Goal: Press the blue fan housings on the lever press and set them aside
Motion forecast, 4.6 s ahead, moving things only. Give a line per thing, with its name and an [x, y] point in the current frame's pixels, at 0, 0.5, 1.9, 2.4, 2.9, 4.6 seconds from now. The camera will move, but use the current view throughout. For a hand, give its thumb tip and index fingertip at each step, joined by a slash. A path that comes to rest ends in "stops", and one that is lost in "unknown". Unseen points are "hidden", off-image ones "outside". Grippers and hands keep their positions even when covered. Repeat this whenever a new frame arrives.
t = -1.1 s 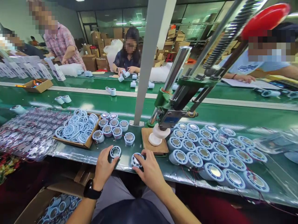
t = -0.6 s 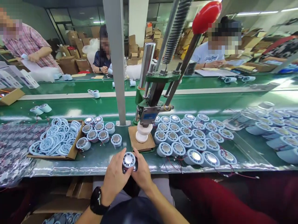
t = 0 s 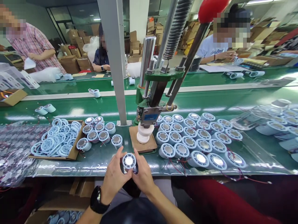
blue fan housing: [129, 164] [128, 164] [142, 136] [144, 136] [247, 147] [247, 147]
left hand: [128, 166]/[123, 146] [128, 166]/[123, 150] [145, 138]/[142, 126] [147, 141]/[143, 126] [115, 147]/[123, 137] [62, 136]/[63, 131]
right hand: [134, 166]/[135, 148] [133, 167]/[130, 150] outside/[193, 7] outside/[241, 7] unknown

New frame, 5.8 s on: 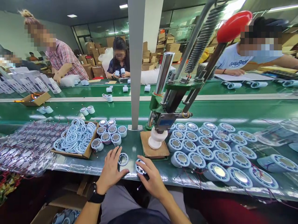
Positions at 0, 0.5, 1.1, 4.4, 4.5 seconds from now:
blue fan housing: [141, 167] [138, 164] [137, 166] [271, 163] [271, 163]
blue slotted plastic ring: [123, 159] [139, 162] [138, 162] [274, 161] [274, 161]
left hand: [125, 166]/[122, 147] [139, 165]/[135, 148] [139, 165]/[125, 149] [121, 154]/[120, 145] [122, 156]/[119, 146]
right hand: [140, 171]/[135, 163] [137, 167]/[141, 152] [139, 168]/[137, 155] [262, 151]/[285, 158] unknown

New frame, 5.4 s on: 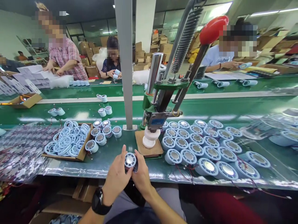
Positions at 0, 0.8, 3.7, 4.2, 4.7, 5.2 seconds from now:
blue fan housing: [130, 162] [135, 141] [152, 141] [273, 157] [269, 155] [264, 154]
blue fan housing: [109, 110] [109, 110] [109, 110] [109, 110] [109, 110] [118, 144]
blue slotted plastic ring: [130, 159] [136, 139] hidden [287, 157] [277, 155] [268, 153]
blue slotted plastic ring: hidden hidden hidden hidden [117, 157] [113, 163]
left hand: [128, 164]/[124, 144] [137, 147]/[137, 137] [80, 138]/[79, 133] unknown
right hand: [131, 163]/[134, 150] [194, 76]/[202, 49] [145, 138]/[158, 129] [252, 151]/[274, 154] unknown

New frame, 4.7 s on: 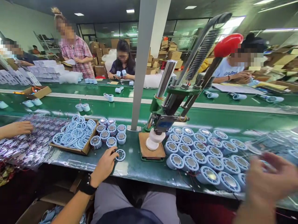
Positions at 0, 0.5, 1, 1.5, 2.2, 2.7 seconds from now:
blue fan housing: [274, 172] [269, 169] [263, 166] [263, 166] [263, 166] hidden
blue fan housing: [121, 138] [123, 142] [142, 171] [135, 163] [134, 163] [137, 154]
blue slotted plastic ring: [284, 171] [275, 168] [266, 165] [266, 165] [266, 165] hidden
blue slotted plastic ring: [120, 155] [116, 161] [121, 161] [136, 160] [136, 160] [138, 152]
left hand: [113, 158]/[119, 156] [115, 166]/[120, 157] [121, 165]/[121, 153] [133, 167]/[136, 150] [133, 166]/[134, 152] [140, 158]/[137, 146]

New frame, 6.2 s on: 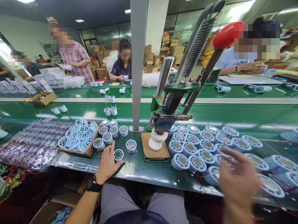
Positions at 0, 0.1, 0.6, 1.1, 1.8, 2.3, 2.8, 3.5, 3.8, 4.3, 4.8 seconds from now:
blue fan housing: [131, 146] [131, 146] [133, 156] [136, 162] [134, 163] [141, 144] [156, 139] stops
blue fan housing: [114, 111] [114, 111] [114, 111] [114, 111] [114, 111] [114, 111] [114, 111] [114, 111] [114, 111] [122, 107] [128, 104]
blue slotted plastic ring: [118, 155] [118, 155] [118, 157] [135, 160] [135, 161] [141, 143] hidden hidden hidden hidden hidden
left hand: [119, 158]/[115, 142] [119, 160]/[116, 143] [118, 162]/[119, 150] [134, 166]/[137, 150] [136, 167]/[137, 152] [144, 150]/[143, 139] [159, 145]/[157, 133] [159, 149]/[155, 132] [156, 149]/[155, 135] unknown
right hand: [199, 158]/[199, 150] [170, 158]/[166, 150] [132, 161]/[129, 149] [137, 169]/[137, 150] [138, 170]/[135, 150] [227, 44]/[237, 13] [229, 16]/[200, 36] [215, 200]/[211, 197] [238, 61]/[273, 12] [152, 140]/[164, 131] [151, 140]/[162, 132]

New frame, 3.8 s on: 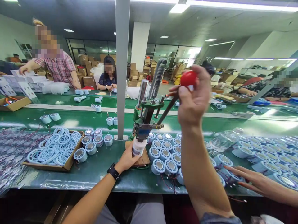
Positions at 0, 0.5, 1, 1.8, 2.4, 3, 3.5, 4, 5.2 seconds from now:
blue fan housing: [138, 148] [140, 150] [139, 149] [154, 178] [241, 179] hidden hidden hidden hidden
blue fan housing: [115, 121] [114, 118] [113, 115] [111, 150] [111, 150] [111, 150] [124, 172] [118, 172] [117, 172]
blue slotted plastic ring: hidden hidden hidden hidden hidden [103, 176] [107, 175] [102, 162] [117, 169]
right hand: [182, 93]/[191, 72] [135, 148]/[145, 140] [134, 148]/[144, 140] [147, 178]/[152, 166] [238, 168]/[241, 170] [116, 159]/[113, 148] [130, 183]/[121, 177] [116, 177]/[118, 163] [119, 177]/[126, 158]

